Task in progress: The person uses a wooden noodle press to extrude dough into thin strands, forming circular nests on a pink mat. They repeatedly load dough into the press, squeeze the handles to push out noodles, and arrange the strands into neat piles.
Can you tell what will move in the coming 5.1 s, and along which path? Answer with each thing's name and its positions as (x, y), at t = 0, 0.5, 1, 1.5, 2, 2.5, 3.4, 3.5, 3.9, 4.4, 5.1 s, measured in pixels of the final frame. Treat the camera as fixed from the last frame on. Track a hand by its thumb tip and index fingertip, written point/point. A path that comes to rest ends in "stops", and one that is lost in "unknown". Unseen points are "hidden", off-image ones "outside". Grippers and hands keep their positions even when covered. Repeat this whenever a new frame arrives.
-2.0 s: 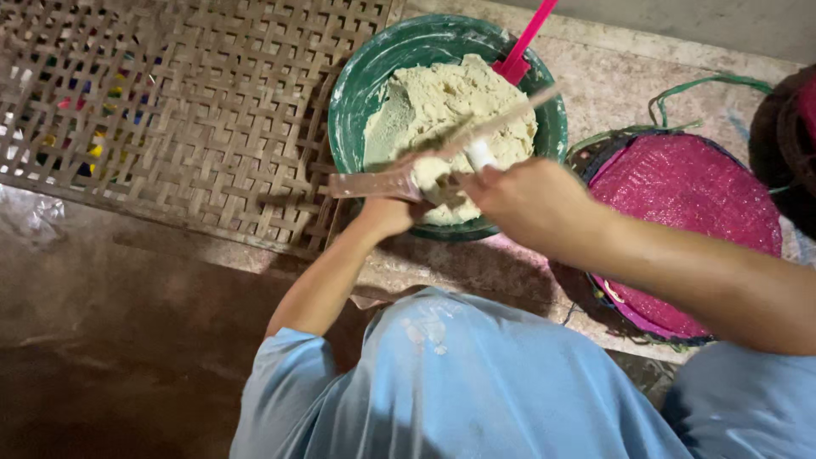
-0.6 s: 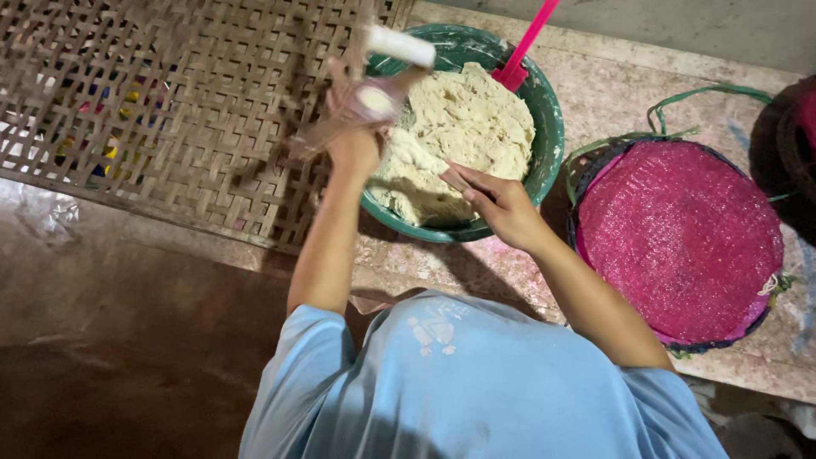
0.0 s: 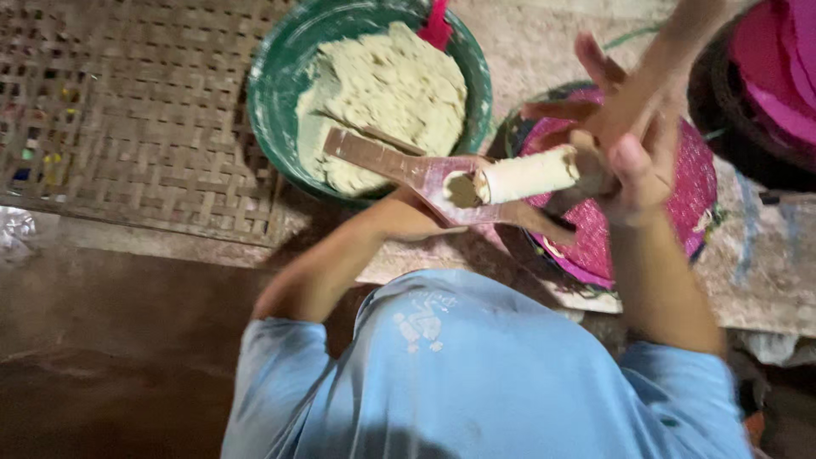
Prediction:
wooden noodle press base with barrel: (459, 191) (604, 215) (641, 211) (622, 196) (625, 190) (629, 177) (613, 136) (599, 133) (603, 122) (614, 127) (645, 109)
wooden press plunger with white piston: (593, 159) (698, 189) (694, 188) (656, 178) (666, 172) (669, 158) (644, 115) (625, 115) (633, 101) (644, 100) (684, 91)
left hand: (471, 221)/(479, 170) (617, 245)/(641, 210) (586, 95)/(642, 87) (573, 96)/(590, 98) (577, 90)/(599, 96) (573, 137)/(587, 158) (549, 33)/(578, 52) (540, 34)/(563, 49) (541, 29)/(564, 46) unknown
right hand: (612, 142)/(622, 48) (720, 235)/(739, 157) (721, 227)/(662, 252) (683, 207)/(659, 251) (689, 204)/(676, 246) (703, 189)/(676, 223) (671, 136)/(653, 182) (654, 136)/(643, 179) (660, 122)/(658, 165) (677, 117)/(666, 155) (713, 112)/(677, 151)

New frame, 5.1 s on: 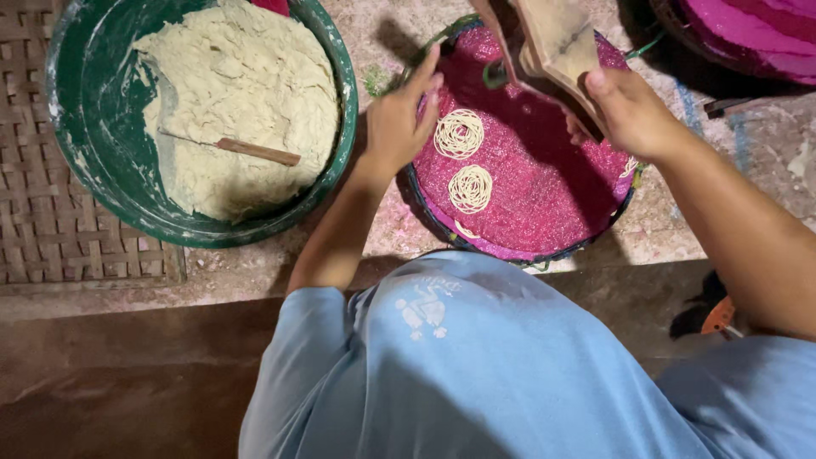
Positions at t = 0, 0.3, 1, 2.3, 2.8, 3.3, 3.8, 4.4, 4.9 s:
wooden noodle press base with barrel: (520, 71) (520, 78) (495, 41) (563, 63) (584, 41) (597, 26) outside (657, 16) (423, 399)
wooden press plunger with white piston: (561, 41) (549, 39) (520, 8) (591, 34) (610, 12) outside outside outside (459, 414)
left hand: (435, 88)/(431, 45) outside outside outside outside outside outside/(564, 1) (572, 50)/outside (454, 388)/(461, 362)
right hand: (591, 71)/(568, 115) (589, 57)/(574, 109) (557, 27)/(564, 73) (636, 46)/(617, 101) (647, 23)/(645, 61) (658, 7)/(661, 52) outside/(666, 36) (724, 48)/(706, 70) (520, 427)/(522, 361)

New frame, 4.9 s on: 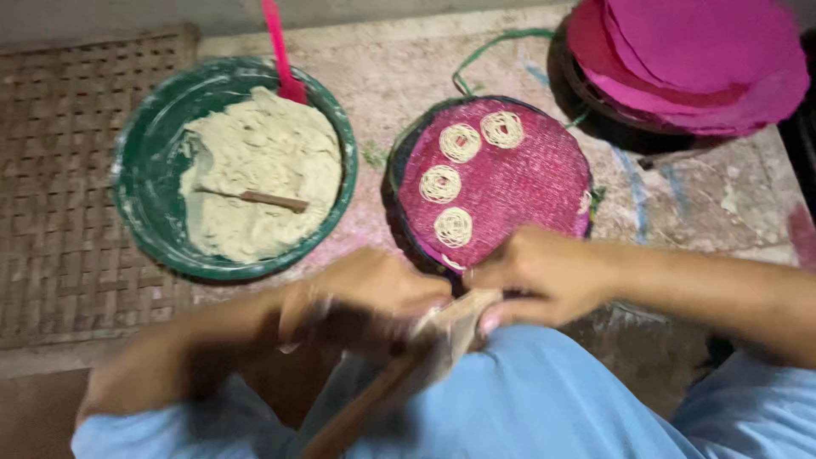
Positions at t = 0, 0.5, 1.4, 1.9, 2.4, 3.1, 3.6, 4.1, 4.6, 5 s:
wooden noodle press base with barrel: (414, 334) (198, 289) (101, 236) (120, 232) (155, 232) (166, 207) (148, 190) (193, 223) (184, 217) (153, 193)
wooden press plunger with white piston: (444, 334) (296, 240) (55, 169) (72, 166) (146, 151) (144, 118) (112, 109) (215, 162) (195, 152) (116, 115)
flat wooden dough stick: (254, 196) (254, 196) (231, 179) (263, 222) (265, 198) (209, 192) (245, 204) (241, 219) (240, 203) (241, 205)
left hand: (439, 320)/(444, 304) (218, 308)/(238, 306) (129, 217)/(76, 199) (141, 217)/(124, 208) (167, 219)/(133, 191) (183, 197)/(137, 164) (176, 185)/(125, 144) (212, 226)/(196, 186) (197, 221)/(174, 177) (163, 201)/(133, 165)
right hand: (491, 331)/(490, 290) (341, 186)/(321, 188) (229, 179)/(240, 170) (270, 233)/(264, 226) (232, 206)/(223, 204) (191, 231)/(150, 203) (214, 226)/(200, 199) (199, 225)/(202, 217) (194, 219)/(186, 209) (195, 233)/(182, 209)

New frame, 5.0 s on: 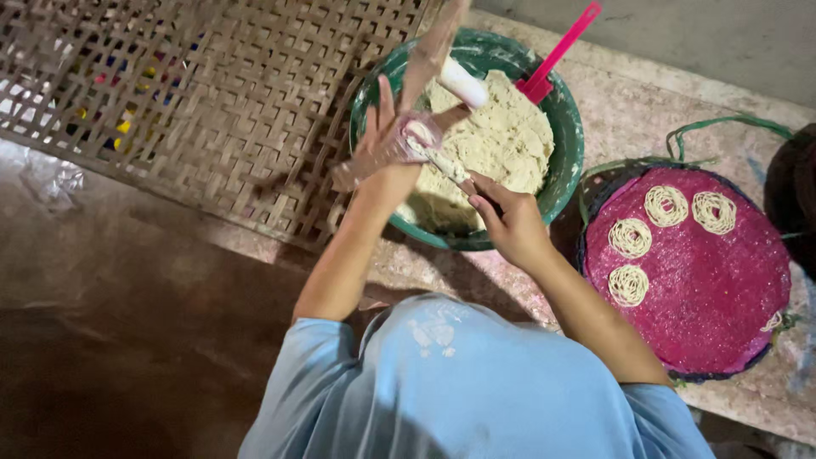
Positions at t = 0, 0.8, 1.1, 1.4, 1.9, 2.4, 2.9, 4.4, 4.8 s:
wooden noodle press base with barrel: (412, 138) (577, 295) (655, 330) (804, 293) (767, 262) (774, 249) (782, 250) (807, 254) (806, 252)
wooden press plunger with white piston: (430, 57) (796, 378) outside outside (814, 256) outside outside outside outside
flat wooden dough stick: (458, 177) (446, 146) stops
left hand: (413, 148)/(414, 106) (616, 331)/(617, 300) (674, 371)/(700, 333) (796, 298)/outside (754, 154)/(776, 162) (746, 145)/(767, 155) (754, 135)/(787, 155) (779, 153)/(793, 165) (779, 146)/(796, 159)
right hand: (473, 199)/(472, 173) (764, 391)/outside (809, 398)/outside outside/(791, 338) outside/(775, 330) outside/(800, 318) outside/(811, 313) outside outside

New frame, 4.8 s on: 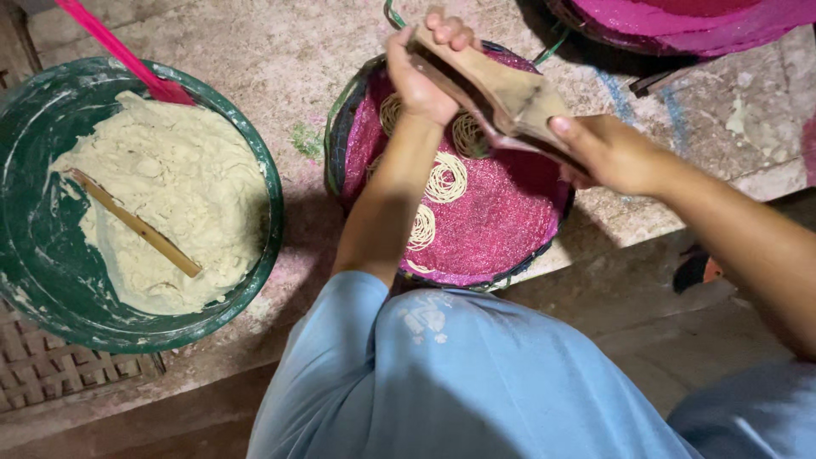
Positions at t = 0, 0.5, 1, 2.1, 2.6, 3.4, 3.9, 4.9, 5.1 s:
wooden noodle press base with barrel: (500, 131) (514, 111) (539, 112) (459, 268) (486, 250) (517, 242) (527, 201) (555, 191) (581, 168)
wooden press plunger with white piston: (524, 102) (544, 84) (583, 88) (480, 251) (513, 234) (540, 222) (549, 184) (582, 176) (610, 155)
left hand: (405, 20)/(430, 26) (469, 49)/(495, 81) (472, 98)/(469, 64) (366, 178)/(395, 199) (419, 168)/(461, 174) (412, 140)/(467, 138) (434, 104)/(459, 131) (498, 149)/(510, 151) (515, 148)/(519, 148)
right hand: (557, 115)/(563, 163) (578, 106)/(585, 147) (614, 129)/(591, 161) (517, 272)/(528, 284) (545, 261)/(550, 271) (582, 229)/(572, 260) (583, 198)/(586, 212) (627, 201)/(617, 219) (643, 187)/(626, 208)

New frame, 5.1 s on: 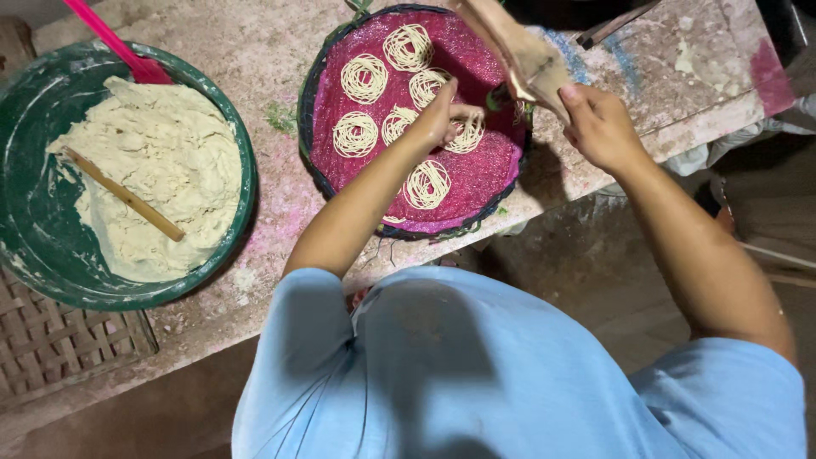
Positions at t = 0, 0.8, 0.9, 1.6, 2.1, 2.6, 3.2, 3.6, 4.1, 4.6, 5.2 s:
wooden noodle press base with barrel: (513, 84) (305, 352) (276, 398) outside outside outside outside (8, 263) (83, 264) (24, 251) outside
wooden press plunger with white piston: (535, 66) (357, 368) (322, 409) (59, 302) outside outside outside outside (83, 211) outside outside
flat wooden dough stick: (125, 195) (125, 195) (125, 195) (125, 195) (112, 181) (92, 182) (150, 240) (141, 222) (111, 259) (101, 234) (114, 221)
left hand: (457, 82)/(467, 90) (381, 372)/(407, 319) (323, 403)/(345, 358) (25, 377)/(75, 351) (9, 263)/outside (4, 265)/(14, 253) outside (30, 242)/outside (116, 259)/(59, 215) (52, 235)/outside (19, 239)/outside
right hand: (567, 88)/(561, 119) (409, 351)/(400, 274) (367, 383)/(349, 311) (70, 233)/(41, 229) (114, 232)/(126, 211) (51, 185)/(64, 177) (129, 256)/(113, 258) (101, 251)/(89, 245) (64, 290)/(47, 281) (69, 282)/(22, 259) (48, 266)/(55, 251)

